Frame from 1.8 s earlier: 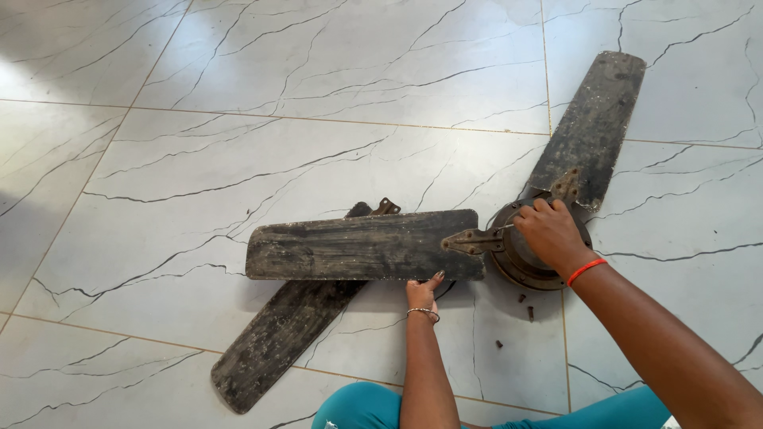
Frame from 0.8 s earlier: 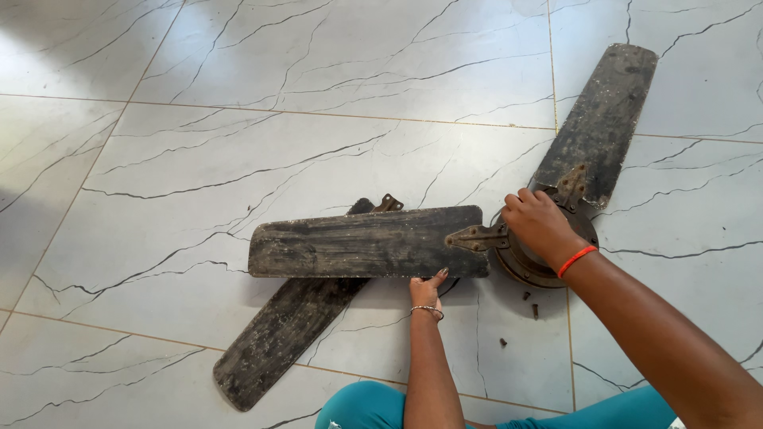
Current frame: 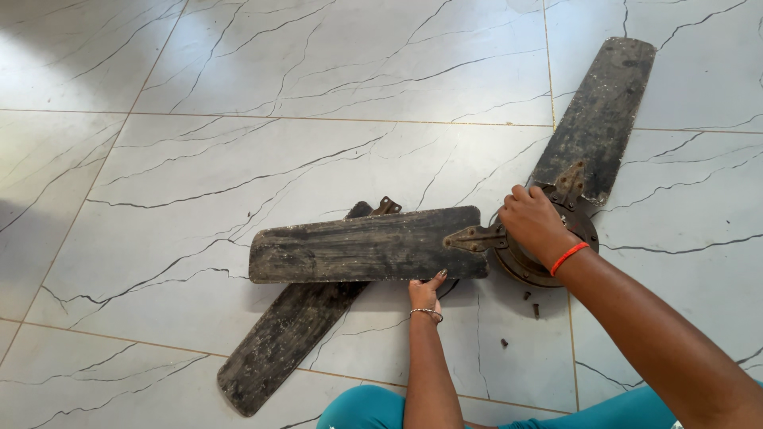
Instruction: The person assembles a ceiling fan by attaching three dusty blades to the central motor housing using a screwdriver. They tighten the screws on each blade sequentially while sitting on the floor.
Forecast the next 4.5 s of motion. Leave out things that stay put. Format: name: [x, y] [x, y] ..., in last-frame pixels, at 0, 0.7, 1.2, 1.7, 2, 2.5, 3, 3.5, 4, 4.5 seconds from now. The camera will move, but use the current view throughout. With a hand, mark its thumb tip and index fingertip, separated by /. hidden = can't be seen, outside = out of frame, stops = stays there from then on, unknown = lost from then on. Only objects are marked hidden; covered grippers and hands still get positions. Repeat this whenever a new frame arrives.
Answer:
red-handled screwdriver: hidden hidden hidden hidden hidden hidden [506, 224] [512, 217] [518, 210] [522, 211]
right hand: [516, 218]/[515, 216] [519, 221]/[512, 214] [510, 219]/[505, 216] [514, 219]/[512, 218] [518, 218]/[510, 210] [520, 216]/[512, 209] [522, 220]/[521, 217] [519, 221]/[514, 218] [512, 213]/[513, 205] [517, 209]/[524, 203]

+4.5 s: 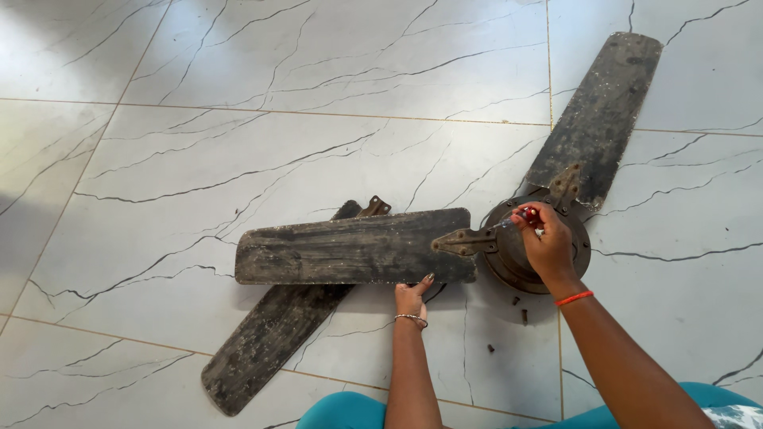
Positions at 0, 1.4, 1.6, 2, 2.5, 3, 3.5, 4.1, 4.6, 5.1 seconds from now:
red-handled screwdriver: [517, 219] [500, 215] [492, 218] [501, 217] [498, 213] [507, 224] [504, 219] [503, 225] stops
right hand: [513, 217]/[520, 211] [499, 213]/[490, 195] [488, 213]/[485, 200] [506, 214]/[494, 205] [496, 211]/[524, 217] [516, 221]/[513, 215] [500, 218]/[519, 212] [519, 218]/[515, 213] [514, 223]/[515, 214] [503, 224]/[511, 221]

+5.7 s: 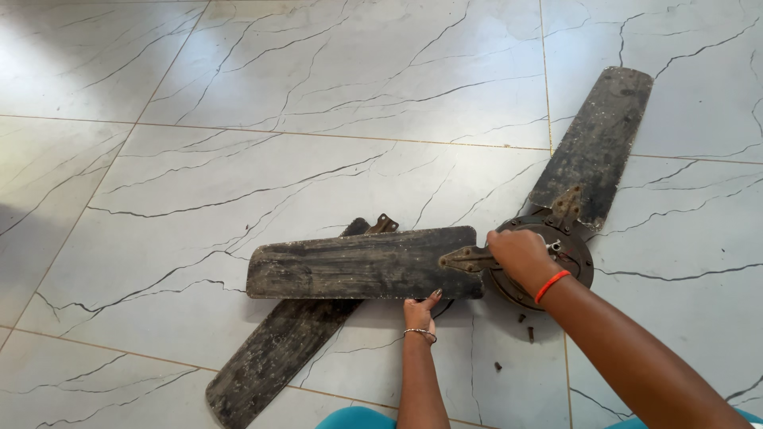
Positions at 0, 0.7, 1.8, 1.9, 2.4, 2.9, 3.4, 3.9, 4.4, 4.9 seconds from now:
right hand: [506, 248]/[505, 244] [505, 235]/[506, 238] [499, 241]/[500, 235] [500, 242]/[502, 239] [511, 244]/[512, 248] [517, 251]/[519, 249] [525, 242]/[521, 239] [529, 246]/[528, 247] [531, 245]/[528, 244] [523, 239]/[512, 231]

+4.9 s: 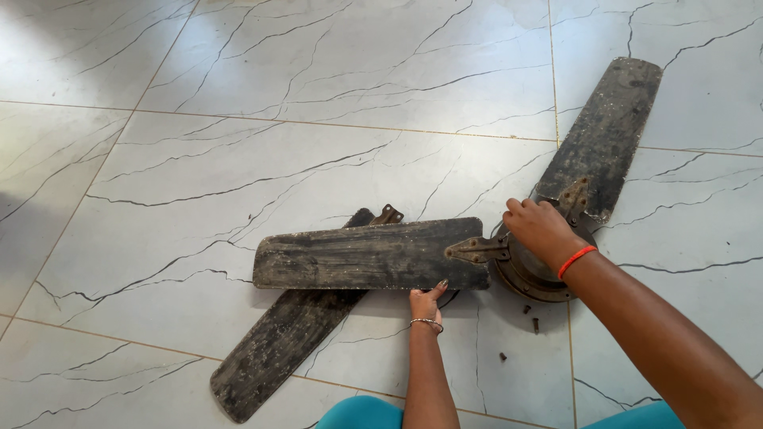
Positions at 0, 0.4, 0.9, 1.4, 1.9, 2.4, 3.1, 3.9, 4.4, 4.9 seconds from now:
right hand: [528, 227]/[517, 220] [519, 228]/[518, 227] [521, 233]/[517, 224] [514, 225]/[515, 229] [517, 232]/[517, 237] [515, 237]/[515, 236] [515, 231]/[514, 230] [526, 230]/[514, 221] [510, 231]/[510, 234] [516, 231]/[517, 236]

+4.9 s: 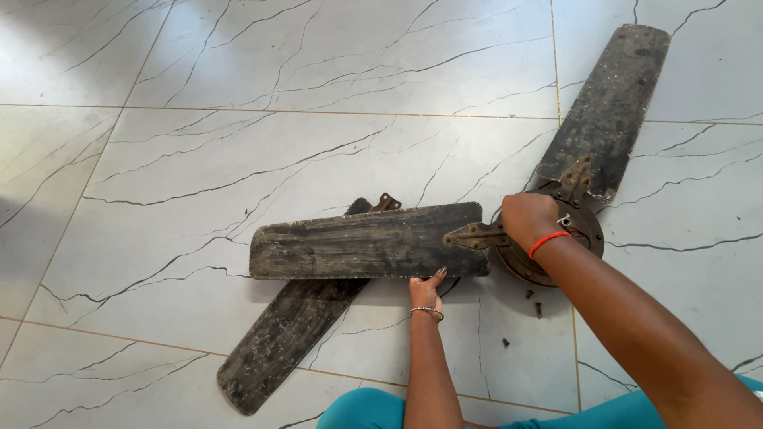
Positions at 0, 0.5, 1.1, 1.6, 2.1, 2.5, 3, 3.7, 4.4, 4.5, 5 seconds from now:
right hand: [519, 216]/[520, 222] [521, 223]/[518, 221] [512, 217]/[513, 223] [525, 217]/[527, 219] [516, 217]/[517, 222] [516, 216]/[516, 219] [516, 218]/[516, 223] [521, 228]/[522, 232] [512, 220]/[511, 224] [516, 221]/[518, 227] [520, 242]/[530, 248]

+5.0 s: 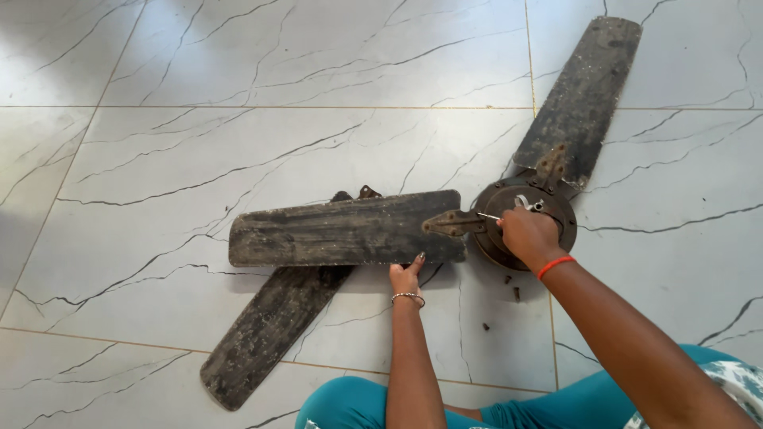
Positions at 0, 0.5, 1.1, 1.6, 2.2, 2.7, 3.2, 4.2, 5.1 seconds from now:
red-handled screwdriver: [497, 219] [489, 284] [482, 308] [492, 304] [491, 214] [492, 214] [491, 216] [482, 221] [479, 221]
small dark screw: [485, 327] [485, 327] [462, 295] hidden hidden hidden hidden hidden hidden
left hand: [422, 256]/[411, 253] [424, 258]/[422, 267] [456, 286]/[458, 282] [453, 275]/[450, 272] [459, 260]/[454, 264] [457, 260]/[453, 265] stops
right hand: [500, 223]/[511, 229] [488, 288]/[493, 287] [478, 326]/[486, 316] [487, 312]/[490, 306] [488, 225]/[490, 221] [492, 225]/[490, 218] [490, 227]/[490, 222] [486, 229]/[490, 227] [478, 228]/[491, 226]

